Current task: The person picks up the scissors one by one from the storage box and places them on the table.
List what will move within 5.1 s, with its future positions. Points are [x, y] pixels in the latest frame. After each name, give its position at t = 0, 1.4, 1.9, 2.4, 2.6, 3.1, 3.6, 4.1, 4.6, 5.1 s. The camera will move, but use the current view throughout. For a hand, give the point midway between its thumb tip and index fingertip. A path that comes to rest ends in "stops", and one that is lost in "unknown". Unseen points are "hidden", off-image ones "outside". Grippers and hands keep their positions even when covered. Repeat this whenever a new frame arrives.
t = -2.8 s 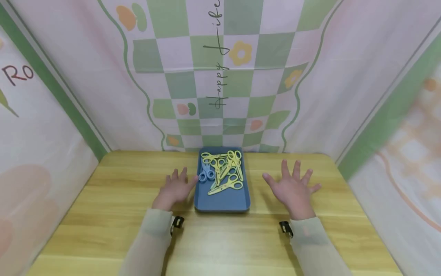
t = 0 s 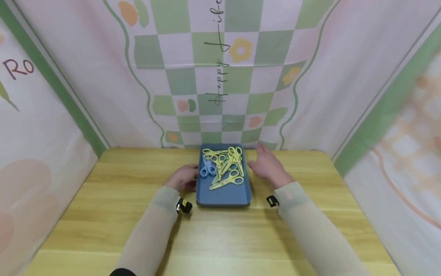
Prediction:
yellow craft scissors: [237, 159] [235, 156] [235, 157] [237, 161] [236, 164] [234, 167] [231, 170] [230, 171] [227, 169] [224, 168]
right hand: [263, 152] [243, 156] [242, 158] [240, 159] [240, 158] [238, 161] [233, 161] [231, 165] [234, 166] [239, 166]

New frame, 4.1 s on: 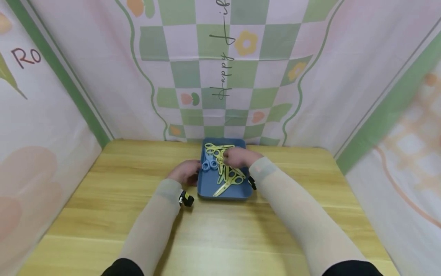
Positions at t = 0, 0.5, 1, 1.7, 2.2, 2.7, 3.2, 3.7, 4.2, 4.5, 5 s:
yellow craft scissors: [232, 166] [229, 164] [226, 163] [226, 164] [227, 165] [226, 165] [223, 165] [225, 167] [224, 161] [229, 161] [231, 163]
right hand: [233, 160] [235, 161] [241, 162] [235, 154] [236, 157] [239, 158] [238, 160] [238, 162] [239, 163] [244, 164] [246, 167]

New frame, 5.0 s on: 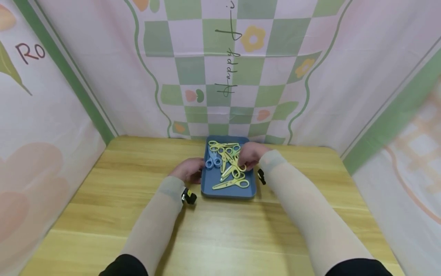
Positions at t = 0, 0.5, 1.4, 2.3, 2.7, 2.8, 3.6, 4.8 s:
yellow craft scissors: [235, 162] [235, 161] [258, 167] [280, 187] [286, 191] [287, 191] [300, 194] [301, 193]
right hand: [250, 165] [248, 165] [271, 170] [293, 191] [298, 195] [300, 196] [316, 202] [316, 199]

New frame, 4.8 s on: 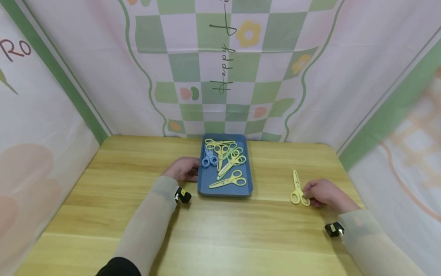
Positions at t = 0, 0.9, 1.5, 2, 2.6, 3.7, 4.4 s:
yellow craft scissors: [298, 190] [296, 191] [297, 190] [299, 190] [290, 181] stops
right hand: [313, 196] [313, 196] [313, 196] [313, 196] [314, 193] [312, 191] [285, 155]

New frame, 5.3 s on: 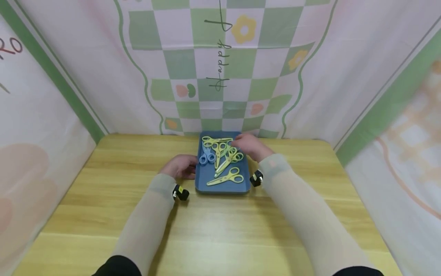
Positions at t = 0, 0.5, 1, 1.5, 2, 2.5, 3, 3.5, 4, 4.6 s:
yellow craft scissors: [229, 159] [229, 159] [228, 167] [227, 170] [226, 172] [226, 172] [226, 170] stops
right hand: [242, 142] [237, 145] [237, 153] [241, 163] [242, 167] [240, 169] [240, 167] [239, 165] stops

